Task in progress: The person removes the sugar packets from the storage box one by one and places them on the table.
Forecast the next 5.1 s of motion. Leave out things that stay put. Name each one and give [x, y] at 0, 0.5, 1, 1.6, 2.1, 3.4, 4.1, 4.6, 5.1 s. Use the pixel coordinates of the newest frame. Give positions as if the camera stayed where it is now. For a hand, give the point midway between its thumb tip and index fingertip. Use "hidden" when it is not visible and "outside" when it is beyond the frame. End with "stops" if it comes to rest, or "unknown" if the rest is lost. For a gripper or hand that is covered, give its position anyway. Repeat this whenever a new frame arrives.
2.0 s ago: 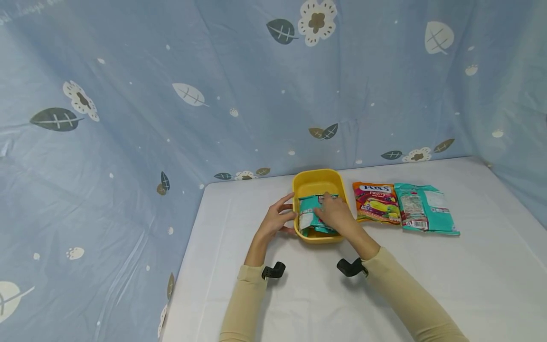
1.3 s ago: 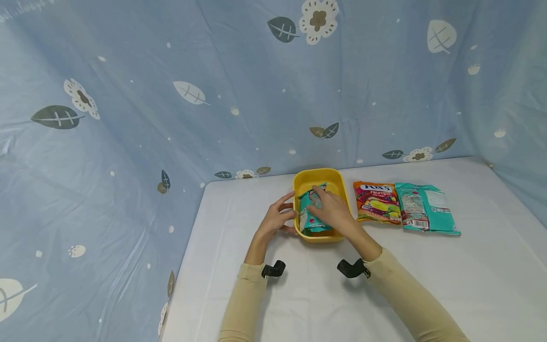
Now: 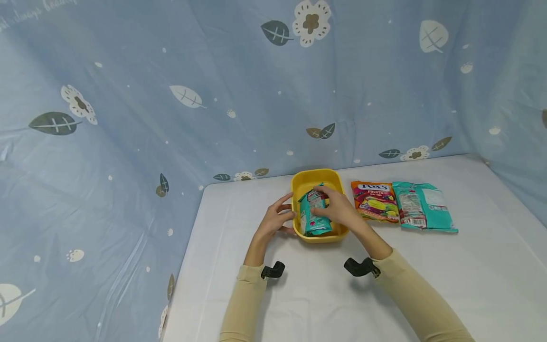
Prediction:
teal candy packet: [314, 213] [315, 211] [315, 211] [315, 210] [314, 209] [318, 207] [320, 205] [322, 205] [324, 205]
right hand: [312, 199] [312, 199] [313, 198] [312, 197] [312, 196] [317, 194] [320, 192] [324, 191] [328, 190]

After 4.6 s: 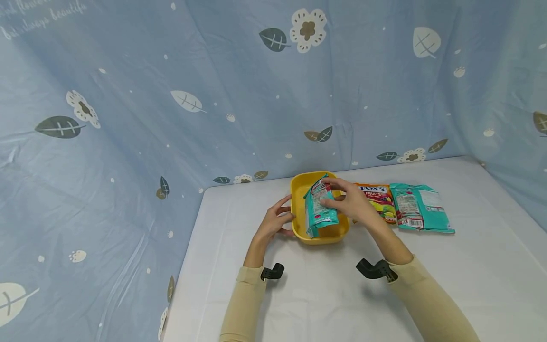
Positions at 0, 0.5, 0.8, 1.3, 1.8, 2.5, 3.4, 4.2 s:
teal candy packet: [320, 206] [322, 206] [324, 206] [331, 206] [338, 207] [347, 211] [359, 217] [368, 223]
right hand: [321, 192] [325, 191] [329, 190] [337, 189] [344, 190] [356, 194] [370, 200] [380, 206]

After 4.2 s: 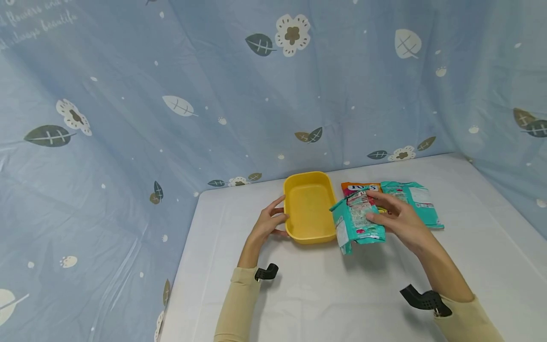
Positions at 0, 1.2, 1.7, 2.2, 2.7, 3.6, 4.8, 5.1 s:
teal candy packet: [356, 220] [368, 227] [373, 227] [373, 230] [372, 230] [371, 234] [371, 239] [372, 241]
right hand: [368, 203] [382, 210] [389, 211] [389, 216] [388, 217] [387, 220] [386, 226] [387, 228]

